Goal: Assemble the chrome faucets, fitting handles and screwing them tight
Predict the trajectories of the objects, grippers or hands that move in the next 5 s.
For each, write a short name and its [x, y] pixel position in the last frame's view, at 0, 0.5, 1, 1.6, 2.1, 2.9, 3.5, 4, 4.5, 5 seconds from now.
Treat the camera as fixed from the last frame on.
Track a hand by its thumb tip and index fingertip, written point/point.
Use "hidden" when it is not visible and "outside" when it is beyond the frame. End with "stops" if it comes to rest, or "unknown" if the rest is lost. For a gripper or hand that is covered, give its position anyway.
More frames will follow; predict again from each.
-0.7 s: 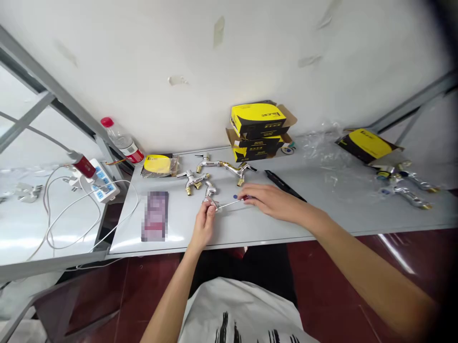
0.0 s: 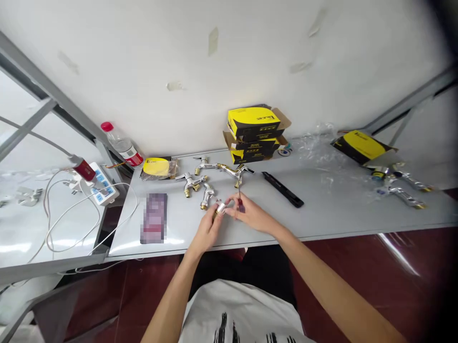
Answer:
red and blue screwdriver: [240, 200] [267, 194] [256, 204] [261, 204] [253, 206] [253, 205] [253, 204] [256, 194] stops
chrome faucet: [208, 195] [208, 195] [209, 193] [215, 196] [225, 196] stops
chrome faucet: [235, 172] [235, 172] [235, 172] [235, 172] [235, 172] [238, 171] [219, 169] [240, 197] [238, 202] [242, 206]
chrome lever handle: [224, 205] [249, 191] stops
chrome lever handle: [245, 169] [245, 169] [245, 169] [245, 169] [245, 169] [245, 169] [233, 163] [248, 188] [245, 195] [252, 200]
brass valve cartridge: hidden [226, 207] [225, 184] [206, 170] stops
left hand: [221, 212]/[224, 204] [222, 210]/[226, 200] [208, 209]/[206, 200] [214, 211]/[210, 207] [208, 185]/[205, 177] [230, 173]/[235, 172] [220, 176]/[222, 175] [218, 197]/[224, 211] unknown
right hand: [228, 206]/[238, 205] [251, 197]/[264, 198] [259, 206]/[252, 201] [258, 205]/[254, 200] [254, 207]/[252, 203] [255, 207]/[253, 202] [256, 205]/[256, 197] [240, 202]/[233, 207] [237, 205]/[237, 212] [244, 212]/[244, 215]

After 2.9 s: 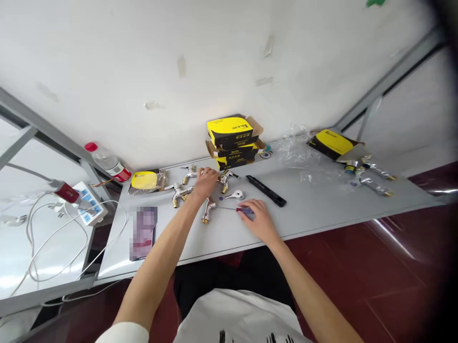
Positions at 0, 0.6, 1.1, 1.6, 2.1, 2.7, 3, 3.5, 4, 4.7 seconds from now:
red and blue screwdriver: [239, 210] [238, 208] [239, 198] stops
black utility knife: [267, 191] [267, 191] [267, 191] [267, 191] [267, 191] [267, 191] [267, 191] [267, 191] [263, 188] [226, 213]
chrome faucet: [222, 177] [202, 178] [222, 203] [222, 209] [225, 212] [219, 207] [219, 210] [221, 199] [184, 205] [193, 217]
chrome lever handle: [230, 173] [214, 171] [229, 194] [228, 201] [233, 205] [228, 199] [229, 204] [227, 188] [189, 211] [195, 208]
brass faucet nozzle: hidden hidden hidden hidden hidden [200, 216] [198, 221] [196, 200] [202, 184] [202, 184]
small blue cap: hidden hidden hidden hidden [237, 203] hidden hidden hidden [191, 206] [198, 212]
left hand: [215, 180]/[220, 179] [203, 185]/[205, 184] [201, 206]/[208, 219] unknown
right hand: [240, 211]/[239, 207] [240, 209]/[240, 202] [221, 209]/[218, 214] [220, 211]/[222, 218] [226, 218]/[227, 221] [222, 210]/[226, 219] [220, 213]/[220, 217] [219, 205]/[222, 194] [261, 190]/[267, 182] [233, 217]/[223, 209]

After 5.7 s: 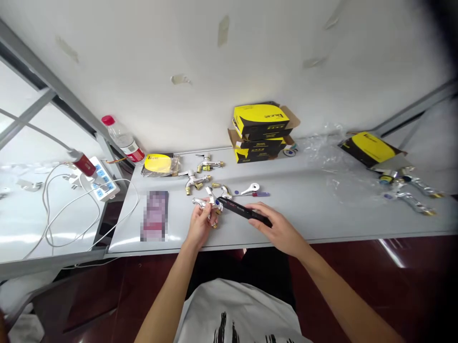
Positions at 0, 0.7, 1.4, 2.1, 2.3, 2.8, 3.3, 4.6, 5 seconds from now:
black utility knife: [245, 212] [246, 210] [272, 182] [278, 189] stops
chrome lever handle: [212, 197] [209, 197] [211, 197] [214, 199] [214, 199] [214, 199] [215, 200] [219, 205] [217, 201]
small blue cap: [217, 202] [214, 201] [215, 202] [218, 204] [218, 204] [220, 204] [235, 177] [237, 173] [237, 173]
right hand: [249, 217]/[243, 206] [253, 215]/[245, 205] [259, 192]/[259, 185] [218, 204]/[220, 205] [218, 205]/[220, 206] [221, 205]/[221, 207] [233, 180]/[237, 181] [232, 208]/[216, 212] [222, 202]/[215, 205]

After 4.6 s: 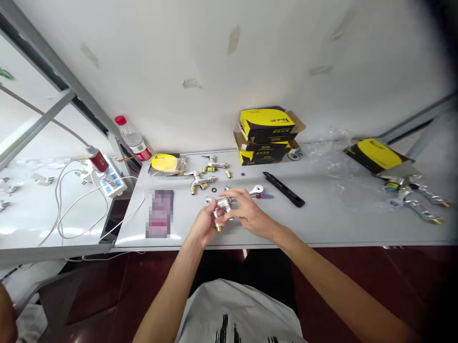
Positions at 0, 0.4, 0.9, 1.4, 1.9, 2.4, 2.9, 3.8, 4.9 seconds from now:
red and blue screwdriver: [260, 196] [260, 196] [260, 196] [260, 196] [260, 196] [260, 196] [260, 196] [274, 198] [260, 209]
chrome faucet: [218, 212] [217, 209] [209, 203] [209, 202] [208, 199] [221, 200] [224, 194] stops
chrome lever handle: [224, 205] [222, 201] [217, 196] [229, 197] [239, 193] [233, 200] [199, 203] [219, 208] [224, 211]
brass valve cartridge: hidden hidden hidden [217, 197] [228, 194] [227, 204] hidden hidden hidden
left hand: [215, 196]/[220, 204] [216, 196]/[223, 200] [209, 196]/[213, 195] [211, 194]/[215, 194] [217, 199]/[214, 203] [223, 202]/[220, 195] [192, 199]/[195, 197] [214, 202]/[215, 200] [219, 206]/[223, 204]
right hand: [237, 208]/[221, 211] [228, 202]/[220, 204] [238, 187]/[232, 209] [241, 184]/[232, 195] [231, 197]/[229, 189] [232, 204]/[230, 197] [226, 213]/[222, 214] [281, 195]/[273, 197] [257, 208]/[256, 220]

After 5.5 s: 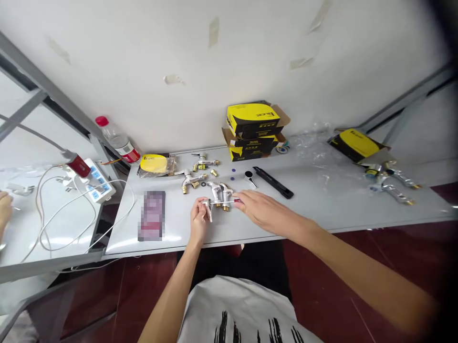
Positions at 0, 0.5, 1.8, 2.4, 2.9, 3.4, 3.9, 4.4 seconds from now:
red and blue screwdriver: [233, 201] [229, 198] [224, 196] [232, 192] [227, 199] [255, 192] [260, 195] [255, 194]
chrome faucet: [190, 180] [190, 180] [190, 180] [190, 180] [190, 180] [190, 180] [190, 179] [200, 175]
chrome lever handle: [208, 207] [205, 206] [203, 206] [203, 205] [212, 207] [243, 187] [244, 192] [244, 192]
brass valve cartridge: hidden hidden hidden hidden [207, 203] [207, 202] [194, 196] hidden
left hand: [202, 200]/[207, 201] [201, 200]/[206, 201] [199, 199]/[205, 199] [200, 199]/[205, 199] [208, 202]/[213, 195] [210, 203]/[209, 198] [187, 188]/[182, 185] [192, 182]/[189, 175]
right hand: [237, 202]/[236, 207] [235, 199]/[234, 204] [233, 195]/[226, 196] [235, 191]/[228, 191] [220, 203]/[230, 203] [244, 194]/[256, 197] [262, 201]/[255, 192] [242, 191]/[242, 183]

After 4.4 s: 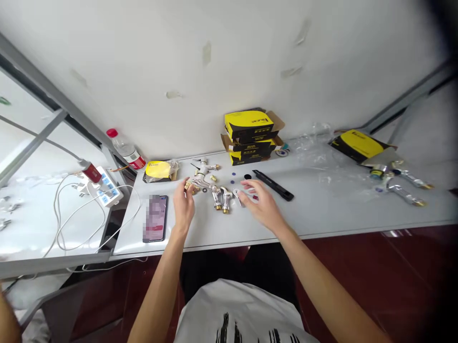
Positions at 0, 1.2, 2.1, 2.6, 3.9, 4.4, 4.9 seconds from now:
black utility knife: [274, 185] [274, 185] [274, 185] [274, 185] [264, 178] [242, 206] [230, 212]
chrome faucet: [201, 179] [230, 210] [231, 212] [242, 200] [191, 209] stops
brass faucet nozzle: hidden [211, 220] [213, 217] [198, 201] [183, 185] stops
left hand: [193, 186]/[191, 180] [214, 209]/[215, 229] [215, 211]/[216, 225] [202, 201]/[203, 200] [195, 209]/[196, 210] stops
right hand: [240, 193]/[241, 186] [236, 214]/[235, 219] [236, 215]/[228, 214] [241, 208]/[239, 213] [264, 179]/[266, 176] [247, 209]/[243, 201] [234, 217]/[229, 210]

